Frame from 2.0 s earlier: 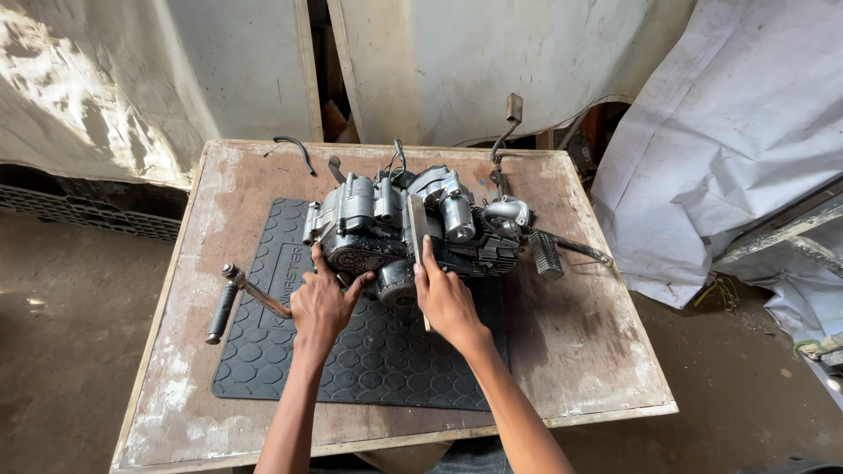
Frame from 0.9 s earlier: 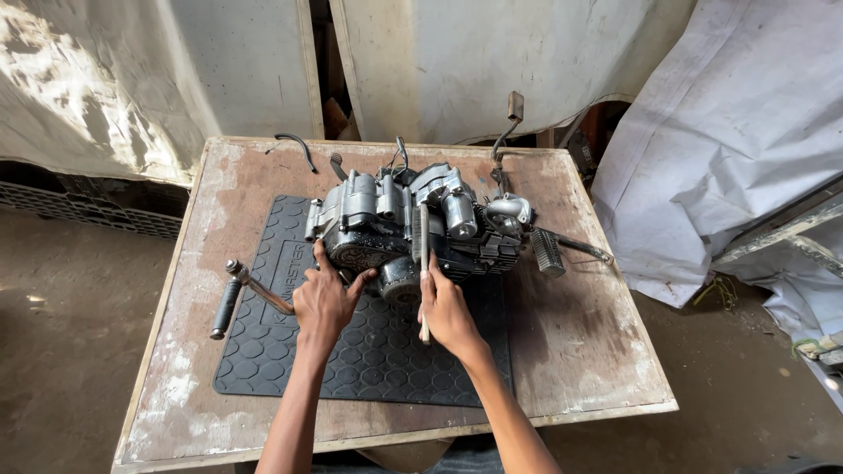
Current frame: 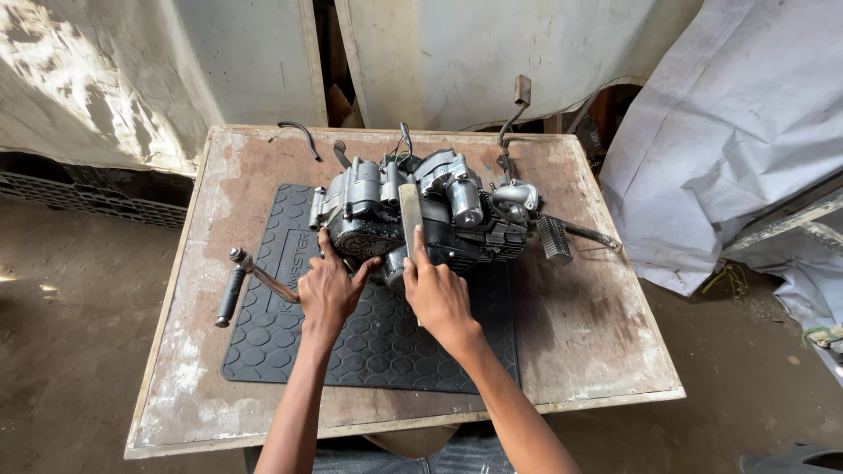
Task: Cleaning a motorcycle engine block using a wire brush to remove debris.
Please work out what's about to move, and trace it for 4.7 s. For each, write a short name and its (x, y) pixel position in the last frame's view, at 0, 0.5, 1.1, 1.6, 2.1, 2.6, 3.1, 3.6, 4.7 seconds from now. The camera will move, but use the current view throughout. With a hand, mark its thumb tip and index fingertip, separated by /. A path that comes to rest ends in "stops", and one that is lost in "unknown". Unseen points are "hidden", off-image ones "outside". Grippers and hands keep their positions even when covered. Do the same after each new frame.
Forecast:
wooden-handled wire brush: (414, 246) (413, 266) (410, 256) (407, 242) (406, 235) (405, 224) (422, 259) (433, 268) (426, 288)
right hand: (406, 264)/(416, 226) (403, 281)/(414, 242) (402, 264)/(419, 229) (396, 252)/(416, 218) (397, 243)/(414, 211) (392, 234)/(411, 200) (418, 270)/(422, 234) (431, 282)/(435, 245) (410, 306)/(428, 259)

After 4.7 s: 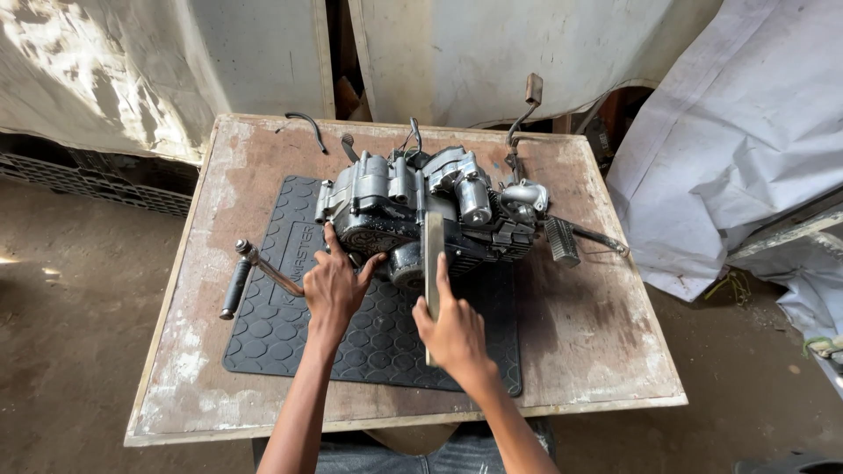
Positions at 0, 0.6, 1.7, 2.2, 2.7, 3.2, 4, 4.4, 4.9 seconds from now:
wooden-handled wire brush: (433, 283) (425, 277) (421, 304) (429, 291) (441, 267) (441, 246) (435, 296) (440, 252) (439, 251)
right hand: (416, 301)/(436, 254) (410, 299)/(432, 248) (413, 325)/(436, 272) (414, 317)/(435, 263) (422, 294)/(445, 241) (426, 275)/(448, 221) (424, 319)/(449, 270) (424, 283)/(448, 227) (423, 280)/(448, 225)

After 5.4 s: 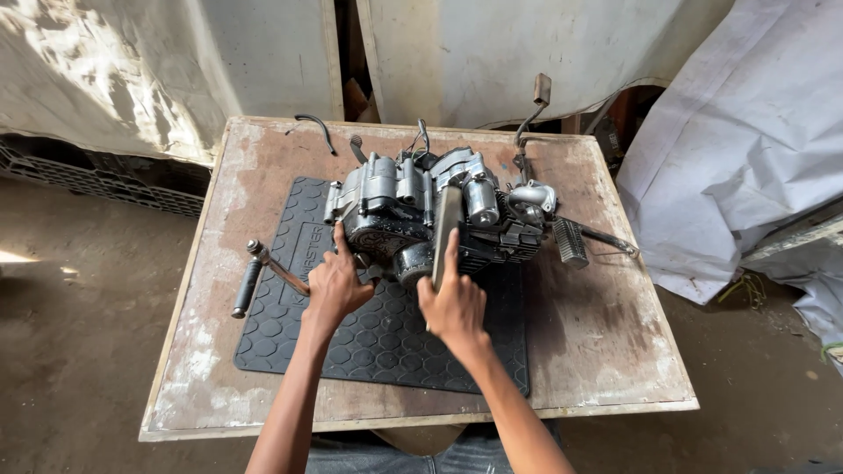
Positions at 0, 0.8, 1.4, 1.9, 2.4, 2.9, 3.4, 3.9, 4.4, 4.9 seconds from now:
wooden-handled wire brush: (443, 253) (441, 280) (449, 282) (450, 283) (451, 257) (448, 261) (445, 262) (449, 254) (449, 259) (443, 283)
left hand: (374, 281)/(337, 224) (381, 264)/(332, 225) (379, 264)/(324, 233) (379, 265)/(328, 240) (376, 263)/(319, 221) (377, 261)/(331, 214) (375, 266)/(358, 194) stops
right hand: (423, 280)/(450, 230) (423, 310)/(445, 253) (432, 311)/(455, 256) (432, 314)/(453, 257) (436, 286)/(461, 231) (429, 289)/(456, 234) (426, 291)/(451, 235) (434, 278)/(456, 227) (435, 287)/(454, 231) (432, 315)/(442, 257)

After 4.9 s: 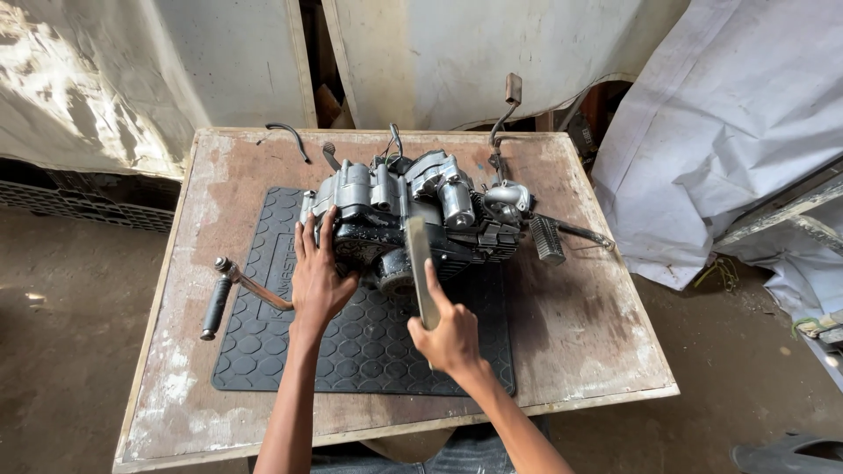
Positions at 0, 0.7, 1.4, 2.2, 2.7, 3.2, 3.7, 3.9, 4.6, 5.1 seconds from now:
wooden-handled wire brush: (424, 287) (424, 286) (439, 269) (433, 277) (442, 272) (442, 285) (435, 276) (440, 289) (442, 274) (439, 274)
right hand: (415, 320)/(422, 261) (421, 322)/(413, 262) (440, 301)/(433, 248) (429, 280)/(429, 255) (440, 272)/(439, 249) (438, 281)/(435, 257) (434, 271)/(431, 247) (438, 288)/(435, 263) (443, 268)/(439, 250) (442, 271)/(439, 252)

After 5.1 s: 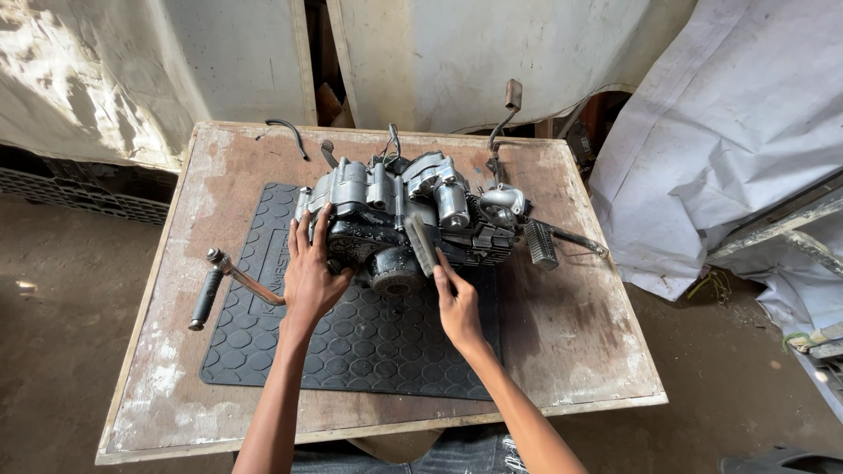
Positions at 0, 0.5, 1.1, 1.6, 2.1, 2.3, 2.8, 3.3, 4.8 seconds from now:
wooden-handled wire brush: (433, 274) (440, 301) (441, 305) (436, 289) (430, 268) (440, 292) (433, 282) (419, 249) (429, 283)
left hand: (349, 270)/(327, 202) (349, 271)/(324, 203) (348, 275)/(324, 203) (345, 275)/(324, 204) (343, 272)/(325, 203) (345, 272)/(325, 203) (345, 272)/(325, 202) (343, 272)/(323, 204) (339, 279)/(309, 225)
right hand: (437, 271)/(434, 252) (442, 296)/(439, 275) (440, 303)/(440, 279) (437, 283)/(434, 263) (432, 264)/(429, 246) (440, 289)/(436, 270) (439, 277)/(433, 260) (422, 245)/(420, 227) (432, 281)/(429, 263)

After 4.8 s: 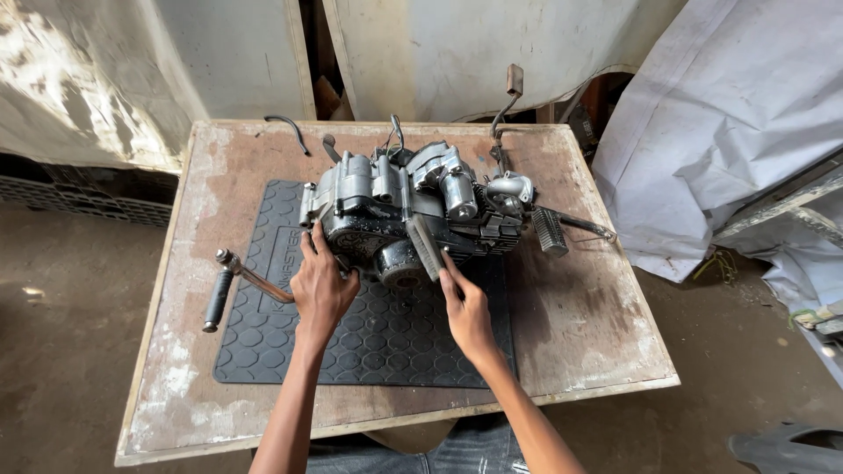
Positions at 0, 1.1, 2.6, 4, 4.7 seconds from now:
wooden-handled wire brush: (439, 278) (434, 251) (452, 300) (438, 256) (437, 249)
left hand: (348, 276)/(315, 223) (370, 267)/(316, 225) (385, 264)/(315, 224) (389, 272)/(315, 225) (391, 270)/(318, 226)
right hand: (442, 275)/(438, 257) (435, 246)/(432, 227) (455, 291)/(451, 271) (440, 253)/(438, 231) (435, 245)/(433, 224)

